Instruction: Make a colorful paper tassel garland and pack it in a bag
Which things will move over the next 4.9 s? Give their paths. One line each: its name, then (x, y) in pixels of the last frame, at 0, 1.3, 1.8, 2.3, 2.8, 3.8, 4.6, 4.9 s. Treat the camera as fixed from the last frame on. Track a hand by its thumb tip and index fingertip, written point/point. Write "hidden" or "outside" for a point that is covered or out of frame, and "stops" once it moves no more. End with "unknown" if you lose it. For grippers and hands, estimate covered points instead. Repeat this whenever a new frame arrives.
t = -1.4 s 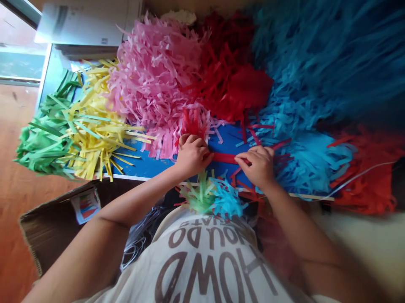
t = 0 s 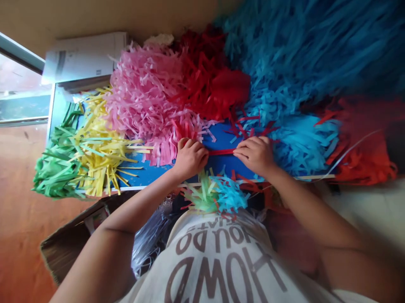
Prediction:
red paper tassel: (221, 152) (219, 149) (222, 154) (224, 152) (223, 147) (205, 172) (183, 166) (191, 174)
left hand: (208, 154)/(207, 155) (214, 150)/(213, 153) (210, 154)/(207, 155) (214, 152)/(213, 152) (219, 148)/(218, 150) (202, 158)/(203, 156) (181, 146)/(181, 150) (199, 144)/(197, 149)
right hand: (234, 152)/(235, 155) (224, 149)/(223, 151) (234, 151)/(237, 153) (233, 150)/(232, 152) (227, 149)/(229, 154) (203, 148)/(208, 147) (226, 88)/(225, 94) (233, 103)/(228, 103)

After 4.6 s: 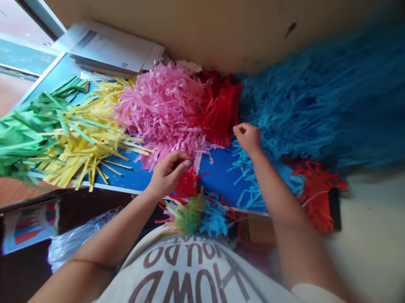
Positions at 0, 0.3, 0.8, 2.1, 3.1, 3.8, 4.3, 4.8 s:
red paper tassel: (187, 181) (192, 190) (205, 187) (225, 190) (238, 191) (221, 182) stops
left hand: (193, 162)/(189, 165) (209, 165)/(203, 168) (217, 177)/(215, 177) (226, 191)/(226, 190) (237, 191)/(241, 192) (248, 205)/(245, 201) (245, 209)/(249, 209) (242, 206)/(247, 207)
right hand: (235, 125)/(232, 129) (235, 136)/(231, 135) (220, 178)/(221, 176) (229, 190)/(233, 184) (241, 192)/(245, 187) (251, 205)/(248, 203) (249, 205)/(245, 204) (248, 204)/(243, 203)

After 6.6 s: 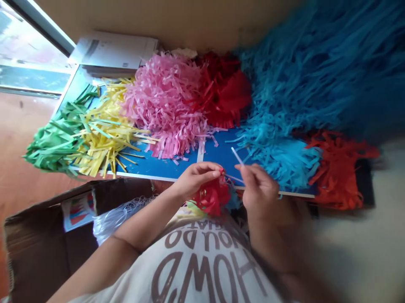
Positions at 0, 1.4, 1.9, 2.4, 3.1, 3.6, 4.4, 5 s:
red paper tassel: (213, 194) (215, 195) (201, 170) (211, 192) stops
pink paper tassel: hidden hidden hidden hidden (161, 94) (158, 97) (154, 81) (134, 34)
white string: (238, 158) (230, 170) (279, 165) (344, 158) stops
left hand: (222, 172)/(220, 170) (225, 183)/(227, 170) (237, 204)/(239, 209) (201, 122)/(202, 122) (151, 113)/(154, 117) (141, 108)/(146, 111) (155, 74)/(153, 66) outside
right hand: (244, 164)/(235, 166) (226, 177)/(224, 180) unknown

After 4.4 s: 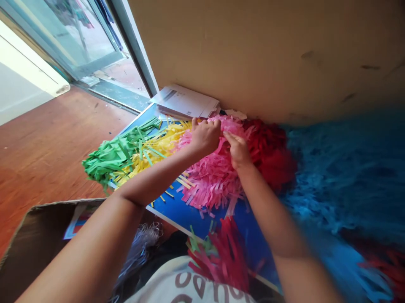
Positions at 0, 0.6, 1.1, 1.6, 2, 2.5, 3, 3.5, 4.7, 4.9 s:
pink paper tassel: (215, 139) (217, 109) (238, 89) (279, 216) (269, 225) (258, 218) stops
left hand: (218, 135)/(217, 127) (245, 77)/(236, 74) (243, 121)/(237, 124) (259, 221)/(261, 219) (255, 239)/(257, 234) (254, 238)/(257, 233) (248, 220)/(245, 217) (248, 212)/(242, 210) (249, 221)/(249, 219) (248, 222)/(249, 219)
right hand: (225, 133)/(218, 134) (211, 154)/(211, 151) (226, 161)/(214, 147) (298, 228)/(298, 219) (269, 250)/(267, 226) (263, 251)/(262, 229) (273, 224)/(267, 223) (270, 220)/(267, 222) (264, 229)/(261, 229) (265, 226)/(263, 226)

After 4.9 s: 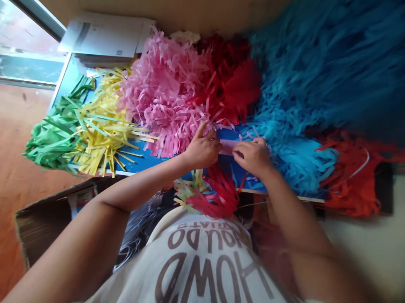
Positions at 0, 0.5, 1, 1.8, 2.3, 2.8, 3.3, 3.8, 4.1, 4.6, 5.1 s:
left hand: (217, 154)/(219, 152) (212, 147)/(214, 149) (214, 140)/(209, 145) (218, 146)/(217, 145) (211, 146)/(213, 148) (211, 145)/(207, 147) (211, 144)/(211, 144) (222, 147)/(220, 151) (218, 149)/(218, 152) (213, 151)/(211, 151) (217, 151)/(217, 153)
right hand: (233, 152)/(232, 153) (232, 150)/(230, 150) (235, 140)/(238, 146) (228, 143)/(229, 146) (235, 149)/(235, 151) (236, 151)/(239, 154) (238, 151)/(237, 152) (233, 149)/(233, 151) (235, 151)/(231, 154) (239, 154)/(239, 157) (239, 151)/(237, 153)

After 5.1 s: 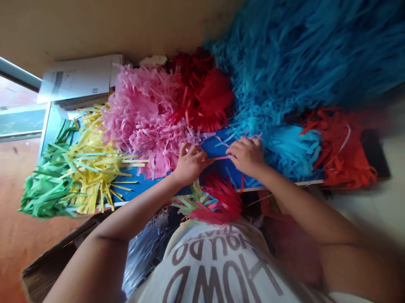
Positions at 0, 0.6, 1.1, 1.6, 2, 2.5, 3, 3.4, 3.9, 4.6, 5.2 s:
pink paper tassel: (218, 158) (215, 171) (212, 220) (199, 213) (176, 205) (182, 200) (184, 203) (187, 204) (205, 197) (217, 183) (217, 187)
left hand: (208, 160)/(209, 161) (206, 170)/(213, 170) (200, 192)/(204, 194) (204, 188)/(207, 187) (177, 172)/(179, 176) (184, 170)/(186, 176) (191, 171)/(191, 176) (195, 168)/(195, 173) (213, 178)/(214, 180) (213, 184)/(216, 184) (211, 189)/(211, 187)
right hand: (229, 154)/(228, 157) (217, 168)/(217, 171) (205, 196)/(209, 195) (201, 185)/(205, 184) (222, 116)/(221, 113) (232, 98)/(227, 98) (233, 107)/(229, 102) (241, 119)/(242, 117) (220, 177)/(226, 169) (223, 180)/(226, 178) (223, 186)/(223, 180)

